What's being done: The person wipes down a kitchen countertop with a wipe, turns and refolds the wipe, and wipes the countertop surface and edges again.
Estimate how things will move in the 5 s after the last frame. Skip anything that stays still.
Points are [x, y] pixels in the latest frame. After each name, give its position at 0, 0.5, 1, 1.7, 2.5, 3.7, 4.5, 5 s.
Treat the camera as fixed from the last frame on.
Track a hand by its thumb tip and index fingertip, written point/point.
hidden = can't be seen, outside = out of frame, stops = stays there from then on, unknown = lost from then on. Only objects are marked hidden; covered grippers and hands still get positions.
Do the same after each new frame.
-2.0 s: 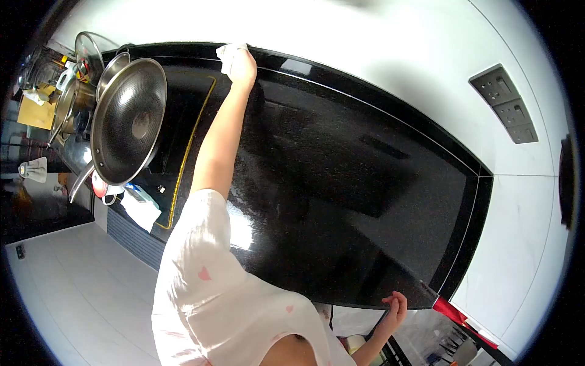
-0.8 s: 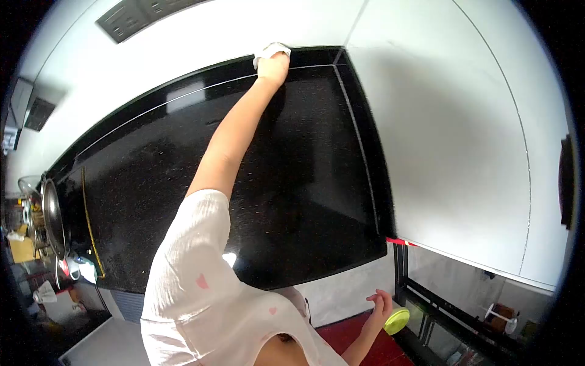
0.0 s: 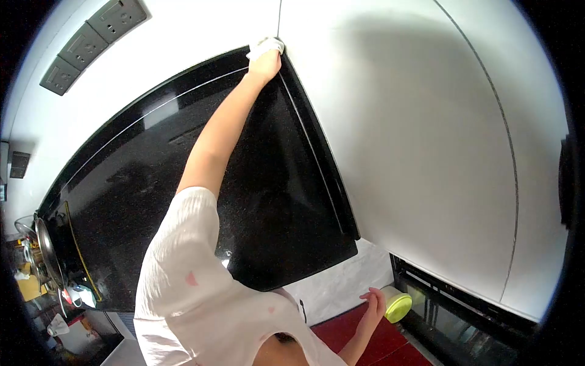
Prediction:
white cleaning wipe: [266, 47] [303, 158] [335, 230] [174, 347] [104, 301] [105, 302] [49, 190] [56, 184]
left hand: [276, 55]/[277, 52] [316, 161]/[316, 160] [338, 243]/[341, 238] [158, 337]/[174, 341] [86, 308]/[95, 291] [112, 323]/[110, 305] [51, 190]/[53, 191] [59, 186]/[57, 181]
right hand: [374, 295]/[370, 291] [366, 323]/[364, 317] [368, 339]/[369, 334] [236, 340]/[226, 313] [113, 302]/[109, 284] [102, 295]/[99, 280] [107, 269]/[108, 264] [120, 271]/[121, 267]

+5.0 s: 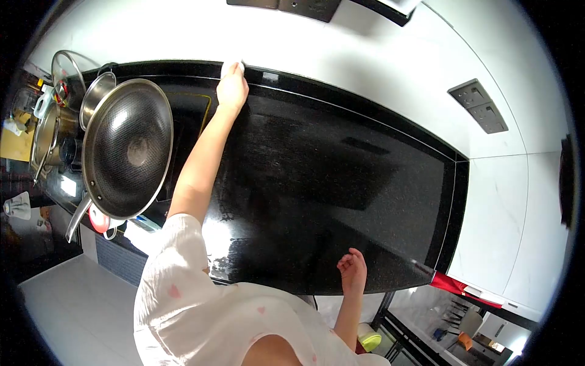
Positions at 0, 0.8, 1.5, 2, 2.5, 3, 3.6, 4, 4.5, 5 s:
white cleaning wipe: [235, 68] [414, 132] [461, 165] [465, 176] [462, 233] [452, 267] [449, 270] [433, 267] [431, 265] [442, 250]
left hand: [242, 76]/[239, 67] [418, 136]/[419, 126] [468, 166]/[468, 159] [469, 177]/[468, 173] [459, 240]/[465, 235] [448, 275]/[452, 272] [443, 276]/[445, 276] [432, 272]/[435, 270] [428, 269]/[431, 267] [436, 258]/[439, 256]
right hand: [356, 255]/[352, 250] [423, 283]/[422, 279] [434, 304]/[433, 301] [434, 302]/[432, 299] [436, 304]/[435, 301] [432, 317]/[431, 313] [432, 319]/[432, 314] [428, 322]/[428, 318] stops

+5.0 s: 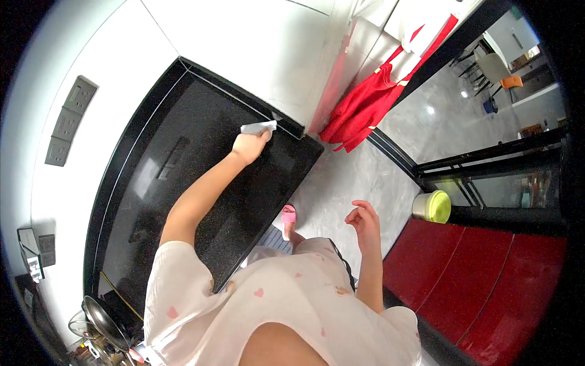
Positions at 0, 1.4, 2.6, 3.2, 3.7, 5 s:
white cleaning wipe: [259, 128] [298, 144] [258, 208] [206, 286] [173, 322] [168, 293]
left hand: [265, 143]/[270, 132] [310, 156]/[309, 143] [264, 229]/[271, 217] [217, 300]/[217, 289] [184, 327]/[178, 319] [154, 302]/[157, 294]
right hand: [361, 207]/[354, 203] [373, 221]/[367, 217] [342, 198]/[335, 195] [243, 232]/[239, 229] [191, 289]/[189, 285] [175, 285]/[167, 277]

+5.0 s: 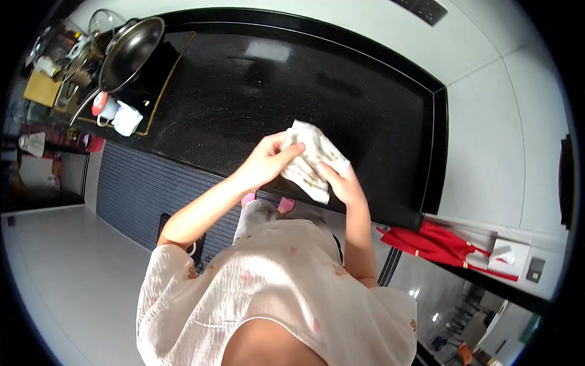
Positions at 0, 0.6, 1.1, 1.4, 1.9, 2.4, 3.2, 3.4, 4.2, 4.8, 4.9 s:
white cleaning wipe: [313, 160] [301, 151] [267, 117] [214, 112] [142, 155] [158, 124] [174, 95] [183, 72] [211, 33] [204, 32] [205, 30]
left hand: [303, 147]/[312, 148] [239, 132]/[250, 141] [118, 85]/[187, 45] [173, 129]/[198, 99] [150, 157]/[148, 153] [163, 127]/[160, 123] [182, 99]/[183, 86] [192, 76]/[194, 65] [219, 33]/[221, 24] [212, 31]/[211, 24] [212, 29]/[210, 22]
right hand: [321, 165]/[317, 148] [360, 117]/[359, 129] [405, 71]/[390, 70] [242, 103]/[253, 93] [241, 166]/[238, 160] [201, 139]/[199, 137] [202, 143]/[201, 142] [217, 153]/[215, 152] [238, 148]/[238, 147] [241, 136]/[241, 136] [243, 140]/[243, 140]

